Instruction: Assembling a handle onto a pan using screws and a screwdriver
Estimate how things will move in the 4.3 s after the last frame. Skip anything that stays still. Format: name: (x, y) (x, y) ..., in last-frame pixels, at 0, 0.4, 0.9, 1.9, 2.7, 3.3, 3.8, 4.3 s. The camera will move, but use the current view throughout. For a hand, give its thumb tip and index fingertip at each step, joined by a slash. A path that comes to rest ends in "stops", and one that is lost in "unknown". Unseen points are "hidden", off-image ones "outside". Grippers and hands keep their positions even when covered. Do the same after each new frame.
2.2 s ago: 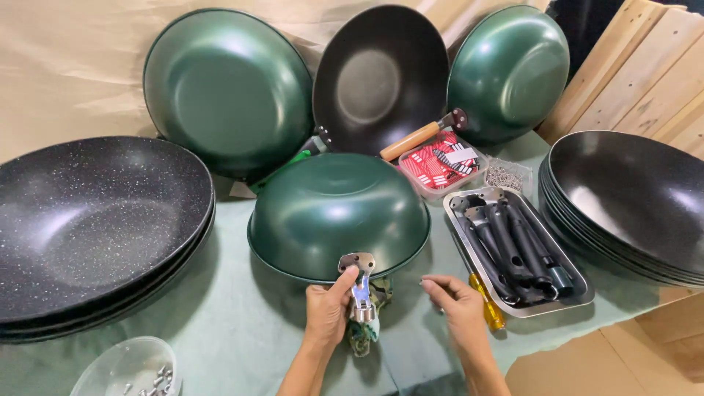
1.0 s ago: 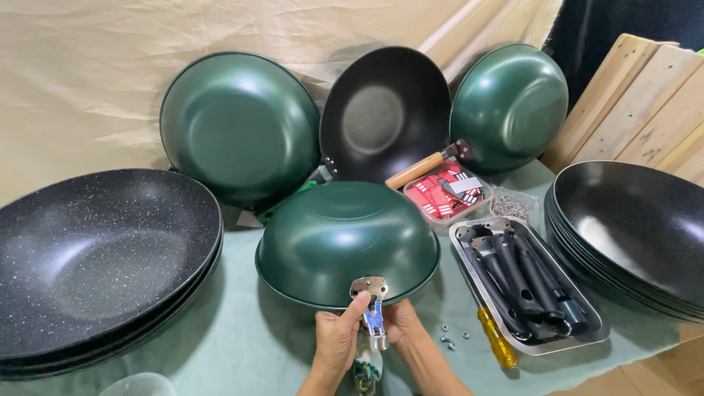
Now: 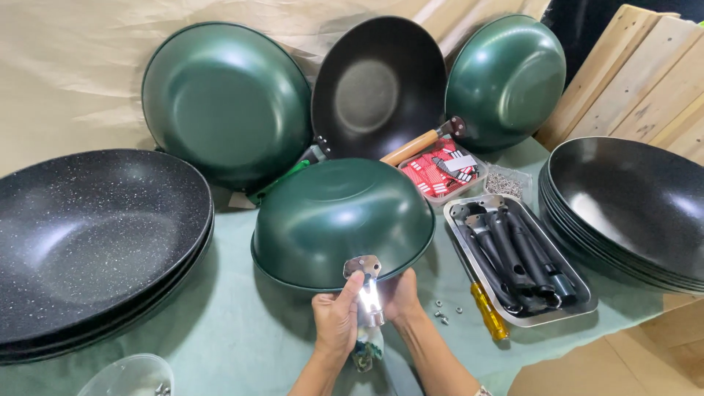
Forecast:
metal handle bracket: (365, 286) (363, 287) (364, 288) (368, 298) (368, 292) (369, 301) (370, 298) (369, 291)
right hand: (384, 261)/(359, 260) (426, 276)/(417, 271) (457, 316)/(457, 310) (361, 270)/(365, 266) (403, 276)/(375, 277) (365, 269)/(362, 269) (367, 272)/(368, 263) (444, 318)/(448, 313)

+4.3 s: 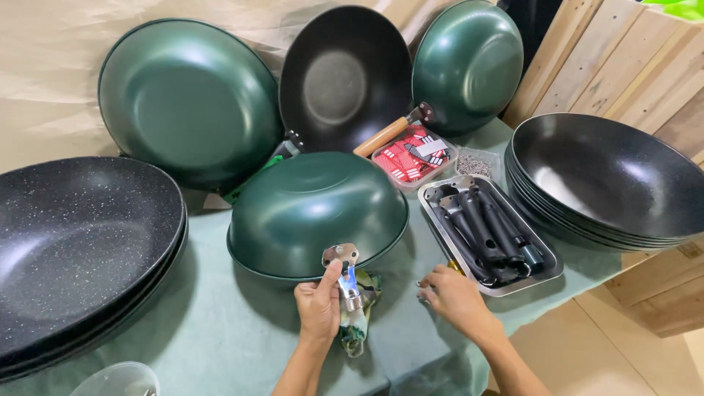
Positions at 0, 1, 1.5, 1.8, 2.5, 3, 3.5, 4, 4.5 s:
right hand: (421, 293)/(424, 288) (350, 265)/(356, 256) (358, 274)/(354, 267) (383, 275)/(375, 270) (423, 280)/(422, 274) (357, 260)/(356, 252) (349, 257)/(361, 255) (347, 260)/(364, 252) (391, 267)/(361, 245)

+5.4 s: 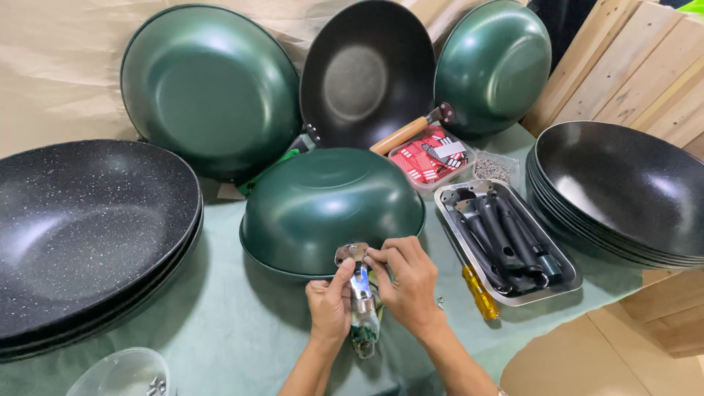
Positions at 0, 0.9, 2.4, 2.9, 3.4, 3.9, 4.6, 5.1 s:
small metal nut: (441, 304) (441, 304) (441, 304) (441, 304) (441, 304) (441, 304) (445, 302) (405, 277)
left hand: (351, 263)/(355, 273) (352, 261)/(358, 263) (339, 262)/(341, 255) (343, 262)/(345, 253) (344, 264)/(344, 255) (345, 261)/(351, 263) (344, 264)/(343, 265) (342, 266)/(339, 265)
right hand: (372, 253)/(373, 255) (432, 275)/(429, 269) (357, 252)/(356, 245) (376, 269)/(375, 263) (374, 271)/(374, 268) (375, 259)/(374, 259) (444, 306)/(442, 295) (409, 278)/(407, 265)

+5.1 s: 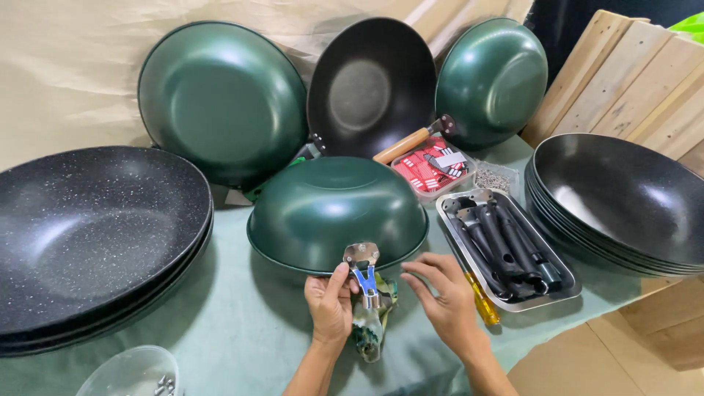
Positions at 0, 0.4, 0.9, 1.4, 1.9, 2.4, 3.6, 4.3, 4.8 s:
green patterned cloth: (372, 322) (372, 322) (372, 322) (372, 322) (368, 331) (436, 267) (433, 261) (439, 247) (451, 257)
right hand: (407, 277)/(406, 264) (355, 256)/(349, 258) (351, 258)/(351, 256) (384, 276)/(381, 272) (350, 338)/(349, 312) (459, 292)/(442, 283) (421, 279)/(421, 277) (427, 273)/(423, 264) (430, 265)/(432, 261)

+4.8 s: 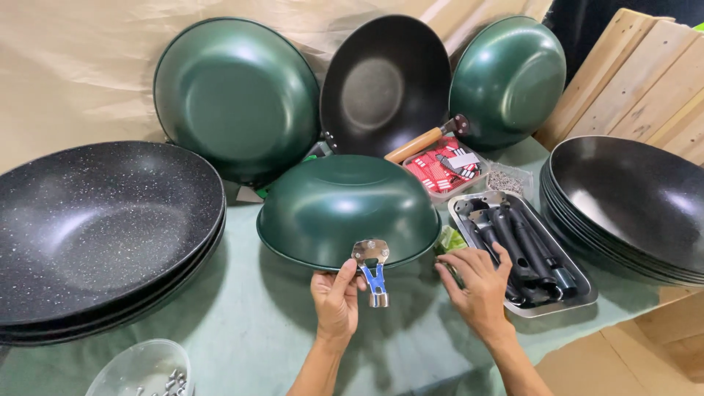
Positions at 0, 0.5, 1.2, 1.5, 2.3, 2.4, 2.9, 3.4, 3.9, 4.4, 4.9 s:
green wok with black interior: (349, 212) (345, 213) (344, 215) (345, 214) (344, 215) (345, 215) (350, 215) (358, 224) (367, 242) (384, 254) (386, 223)
metal handle bracket: (373, 270) (374, 280) (376, 282) (373, 274) (374, 282) (375, 283) (371, 282) (366, 285) (361, 308) (340, 315) (267, 234)
left hand: (352, 262)/(348, 258) (352, 263)/(349, 256) (353, 263)/(350, 256) (353, 262)/(349, 255) (354, 263)/(352, 255) (355, 264)/(353, 258) (352, 264)/(348, 258) (348, 276)/(341, 272) (299, 319)/(267, 271) (290, 281)/(276, 245) (279, 261)/(277, 246)
right hand: (438, 264)/(440, 261) (365, 250)/(357, 250) (350, 258)/(362, 252) (385, 258)/(362, 255) (364, 256)/(364, 258) (363, 255)/(369, 259) (362, 258)/(369, 260) (429, 259)/(418, 273) (419, 284)/(425, 291) (429, 290)/(429, 297) (407, 258)/(407, 257)

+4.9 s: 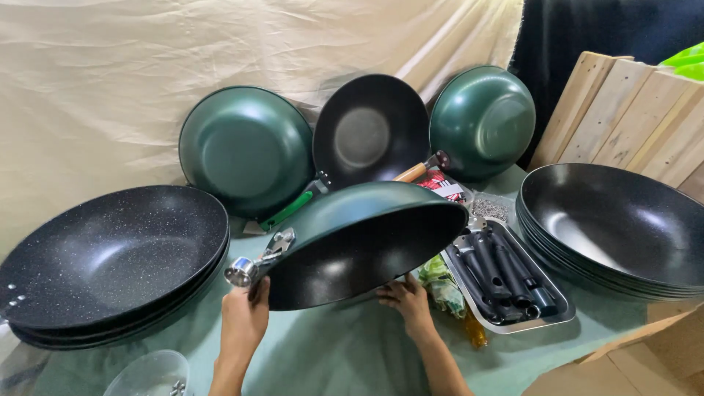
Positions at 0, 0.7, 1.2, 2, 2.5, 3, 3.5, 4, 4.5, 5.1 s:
green wok with black interior: (361, 244) (336, 250) (338, 253) (341, 256) (341, 256) (341, 256) (341, 256) (342, 264) (339, 263) (336, 261)
metal handle bracket: (262, 259) (234, 236) (240, 262) (243, 265) (243, 265) (243, 265) (243, 265) (241, 274) (239, 273) (238, 270)
yellow-handled screwdriver: (471, 323) (471, 323) (471, 323) (468, 331) (498, 360) (421, 309) (346, 259) (324, 247) stops
left hand: (267, 279)/(267, 267) (286, 304)/(290, 308) (301, 305)/(316, 317) (458, 331)/(461, 322) (487, 365)/(496, 354) (449, 382)/(470, 361) (257, 302)/(249, 290) (264, 276)/(264, 279) stops
right hand: (392, 280)/(393, 280) (418, 277)/(427, 260) (425, 273)/(426, 260) (478, 342)/(480, 328) (509, 384)/(512, 366) unknown

